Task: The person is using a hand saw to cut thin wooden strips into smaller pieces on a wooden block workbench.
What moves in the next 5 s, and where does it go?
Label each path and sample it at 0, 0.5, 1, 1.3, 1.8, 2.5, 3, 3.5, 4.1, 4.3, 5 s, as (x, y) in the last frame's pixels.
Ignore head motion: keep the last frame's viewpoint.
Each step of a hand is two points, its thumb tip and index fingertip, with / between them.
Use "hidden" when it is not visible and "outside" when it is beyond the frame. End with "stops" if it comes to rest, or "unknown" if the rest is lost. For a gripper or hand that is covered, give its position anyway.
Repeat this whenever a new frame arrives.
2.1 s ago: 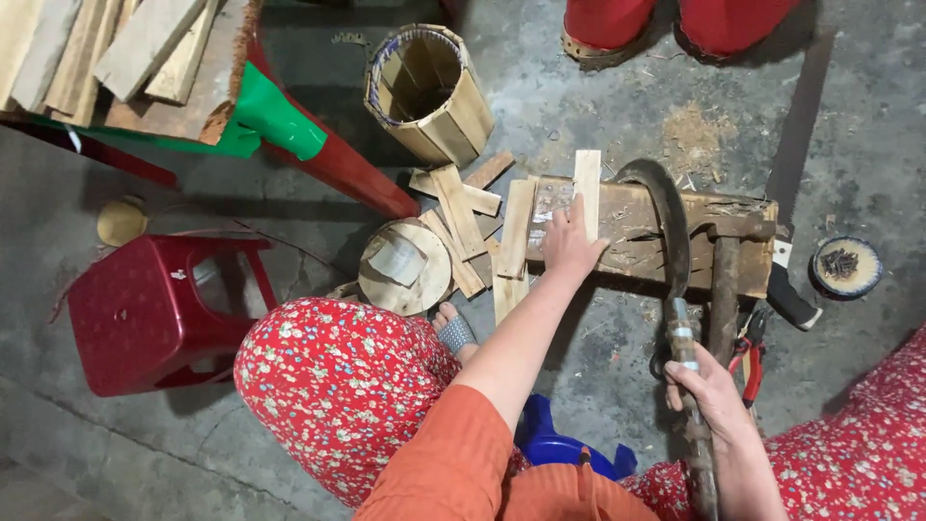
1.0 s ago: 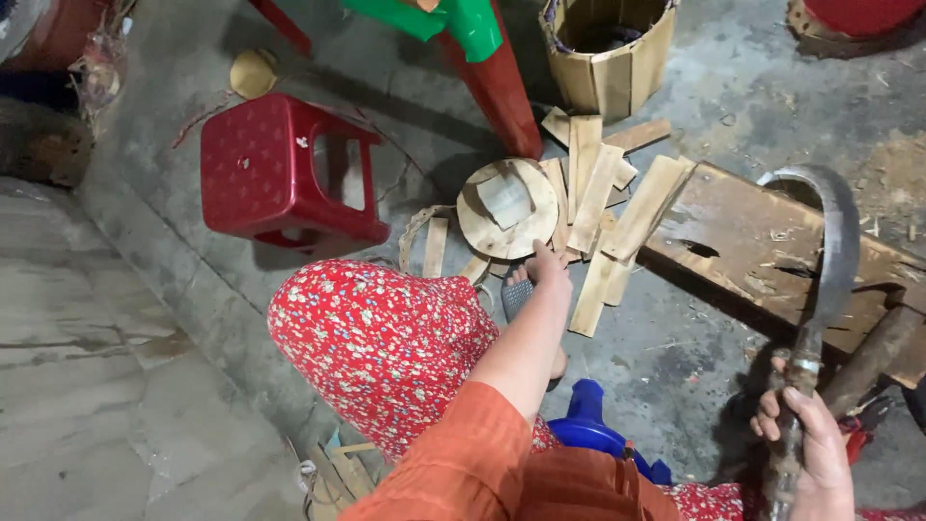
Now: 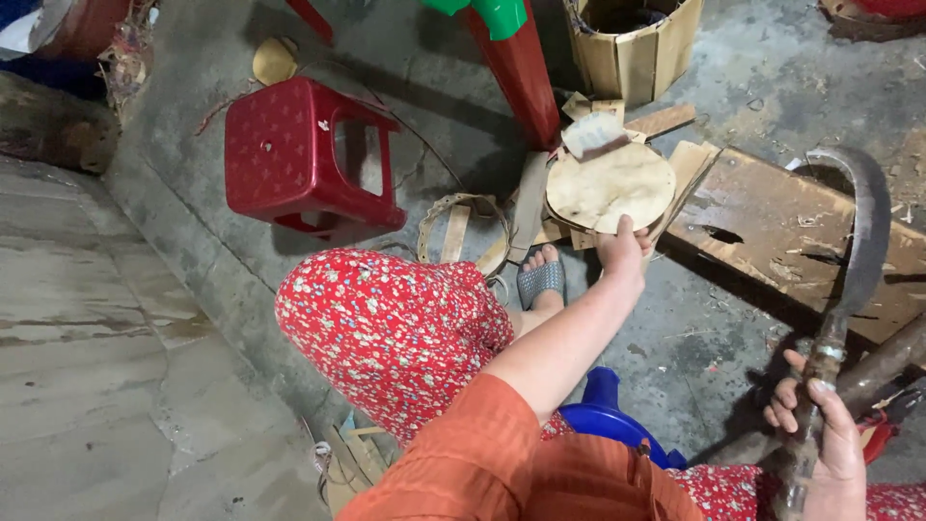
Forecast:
curved sickle with wooden handle: (835, 326) (839, 329) (837, 338) (846, 345) outside outside outside outside outside outside hidden
round pale drum skin disc: (611, 187) (629, 177) (620, 129) (608, 129) (617, 154) (619, 153) (631, 157) (632, 159) (631, 110) (614, 105) (546, 176)
curled piece of sandpaper: (595, 136) (648, 90) stops
left hand: (625, 218)/(629, 226) (636, 214)/(630, 223) (609, 153)/(604, 160) (566, 144)/(556, 147) (568, 161)/(545, 126) (616, 230)/(624, 181) (618, 220)/(623, 180) (616, 210)/(625, 184) (578, 128)/(588, 107) (559, 114)/(568, 90) (544, 208)/(547, 192)
right hand: (810, 384)/(790, 356) (815, 386)/(792, 359) (812, 383)/(790, 354) (791, 384)/(789, 376) outside outside outside outside (838, 394)/(843, 388) (836, 395)/(834, 386) (795, 371)/(801, 373)

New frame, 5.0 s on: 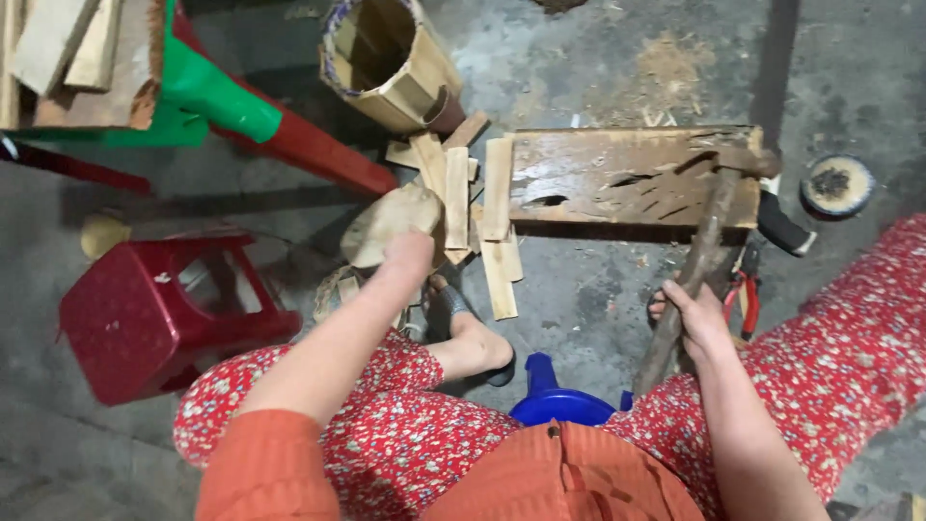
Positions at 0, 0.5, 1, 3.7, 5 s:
round pale drum skin disc: (391, 226) (393, 240) (365, 241) stops
hammer with long wooden handle: (700, 258) (715, 254) (792, 304) hidden hidden
wide light wooden slat: (457, 198) (457, 198) (456, 186) (408, 184) (408, 184)
left hand: (414, 249)/(409, 234) (432, 227)/(437, 226) (470, 249)/(452, 214) (457, 232)/(450, 212) (463, 226)/(449, 195)
right hand: (663, 280)/(671, 279) (680, 275)/(689, 279) (796, 272)/(811, 275) unknown

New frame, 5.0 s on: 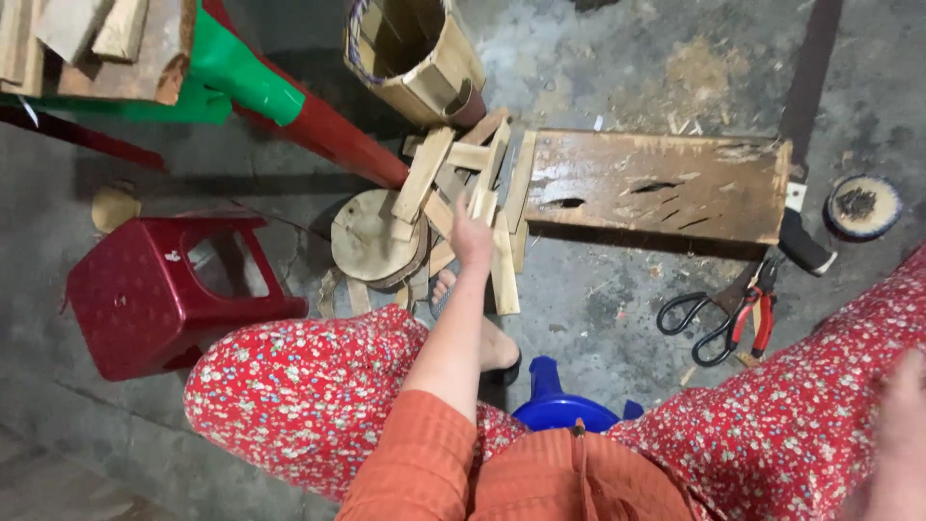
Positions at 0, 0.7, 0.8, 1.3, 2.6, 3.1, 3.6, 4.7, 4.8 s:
hand saw with black and white handle: (803, 109) (803, 109) (803, 109) (803, 109) (661, 184) (642, 193) (643, 189) (634, 190) (632, 185)
thin grooved wooden strip: (489, 174) (597, 171) (611, 181) (595, 154) (582, 157) (586, 151) stops
left hand: (475, 221)/(462, 189) (611, 159)/(609, 150) (626, 170)/(621, 160) (597, 147)/(597, 130) (605, 203)/(597, 151) (563, 173)/(584, 144) (562, 160)/(587, 148) stops
right hand: (918, 344)/(893, 348) (741, 298)/(752, 286) (762, 280)/(778, 267) (766, 253)/(805, 221) (666, 309)/(668, 318) (650, 305)/(653, 313) (651, 303)/(652, 308) (639, 315)/(638, 317) (637, 311)/(638, 318)

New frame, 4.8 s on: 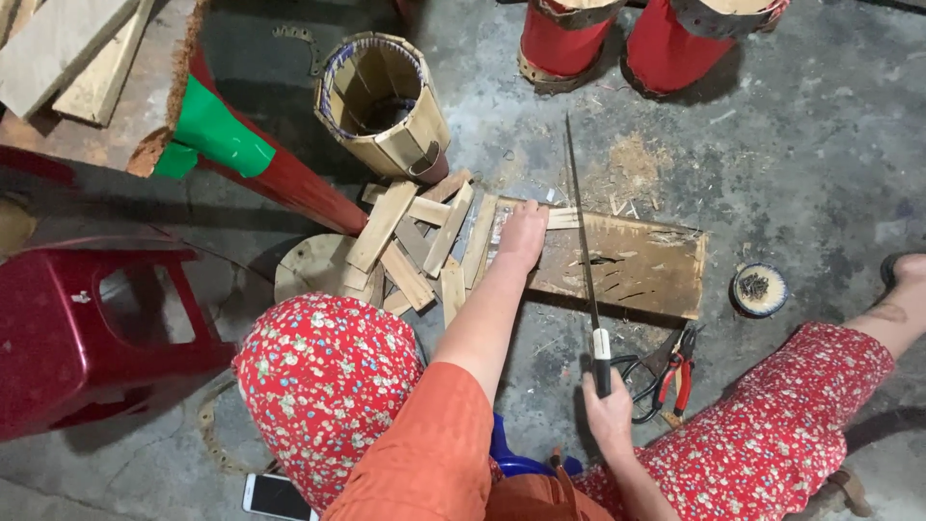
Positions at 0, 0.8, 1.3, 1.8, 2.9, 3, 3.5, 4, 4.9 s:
hand saw with black and white handle: (586, 260) (585, 238) (587, 238) (584, 234) (585, 230) (589, 247) (593, 265) (590, 256) (591, 257)
left hand: (528, 232)/(541, 218) (546, 223)/(542, 221) (530, 228)/(542, 221) (532, 228)/(542, 222) (531, 233)/(544, 221) (530, 233)/(543, 220) (528, 234)/(544, 219) (548, 234)/(543, 221) (531, 233)/(543, 222)
right hand: (587, 377)/(587, 383) (583, 343)/(590, 348) (593, 344)/(593, 346) (588, 332)/(591, 332) (584, 331)/(585, 339) (587, 356)/(584, 368) (595, 373)/(595, 372) (584, 371)/(587, 377) (591, 365)/(590, 376)

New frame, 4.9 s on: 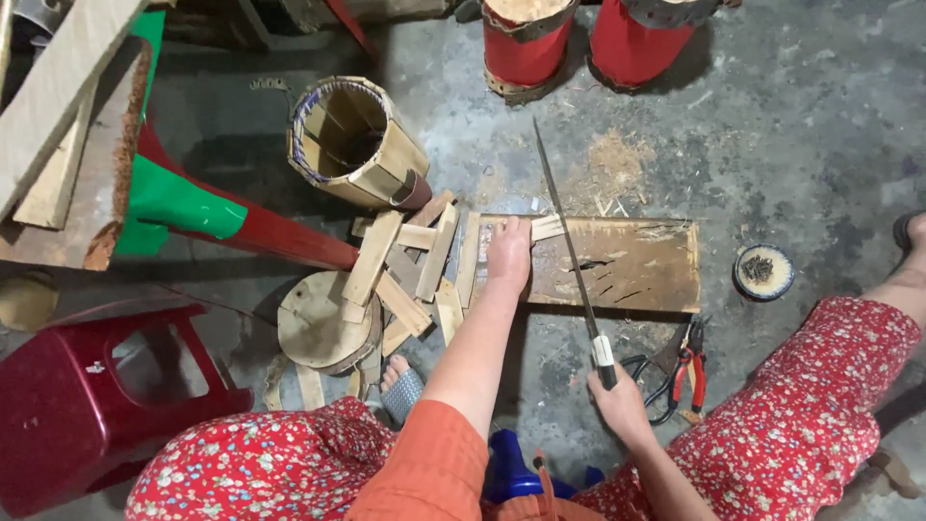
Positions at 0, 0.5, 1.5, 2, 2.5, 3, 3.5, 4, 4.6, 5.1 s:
hand saw with black and white handle: (576, 263) (576, 268) (559, 198) (565, 219) (562, 205) (563, 211) (563, 209) (564, 211) (569, 230) (567, 217)
thin grooved wooden strip: (531, 229) (530, 229) (528, 202) stops
left hand: (517, 246)/(527, 233) (534, 243)/(525, 234) (529, 217)/(523, 208) stops
right hand: (591, 373)/(593, 384) (587, 386)/(594, 387) (574, 289)/(579, 289) (587, 325)/(593, 321) (569, 301)/(576, 298) (575, 301)/(583, 304) (572, 304)/(577, 305) (577, 303)/(582, 305) (572, 340)/(575, 347) (577, 322)/(581, 326)

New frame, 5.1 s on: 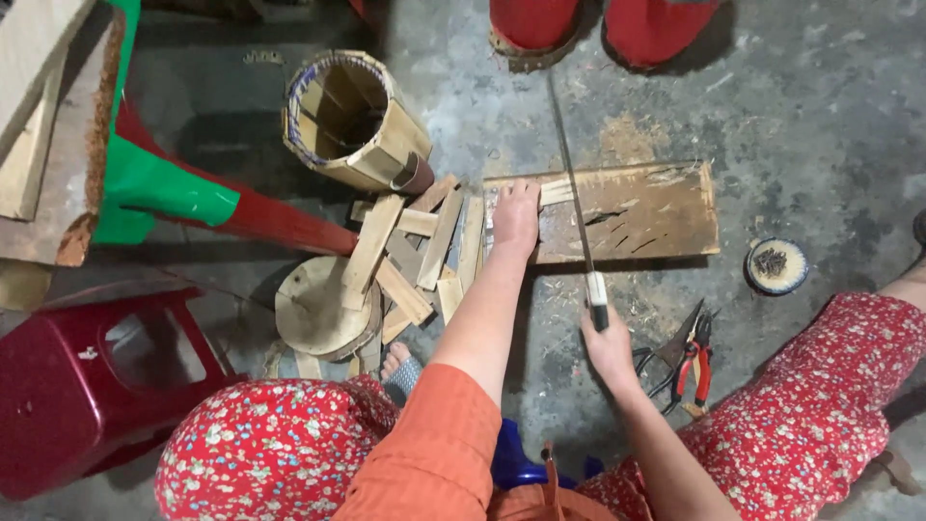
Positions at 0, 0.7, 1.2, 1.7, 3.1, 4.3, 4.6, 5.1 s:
hand saw with black and white handle: (577, 205) (581, 222) (582, 224) (581, 223) (581, 225) (581, 206) (579, 209) (583, 229)
left hand: (542, 206)/(535, 200) (543, 208)/(536, 199) (542, 207)/(534, 199) (543, 205)/(534, 199) (542, 206)/(535, 197) (526, 181)/(519, 172) (523, 179)/(518, 175) (530, 174)/(527, 180)
right hand: (585, 315)/(588, 319) (589, 342)/(591, 349) (592, 347)/(599, 350) (593, 345)/(599, 348) (592, 357)/(600, 363) (597, 329)/(601, 337) (598, 331)/(602, 334) (602, 353)/(610, 363)

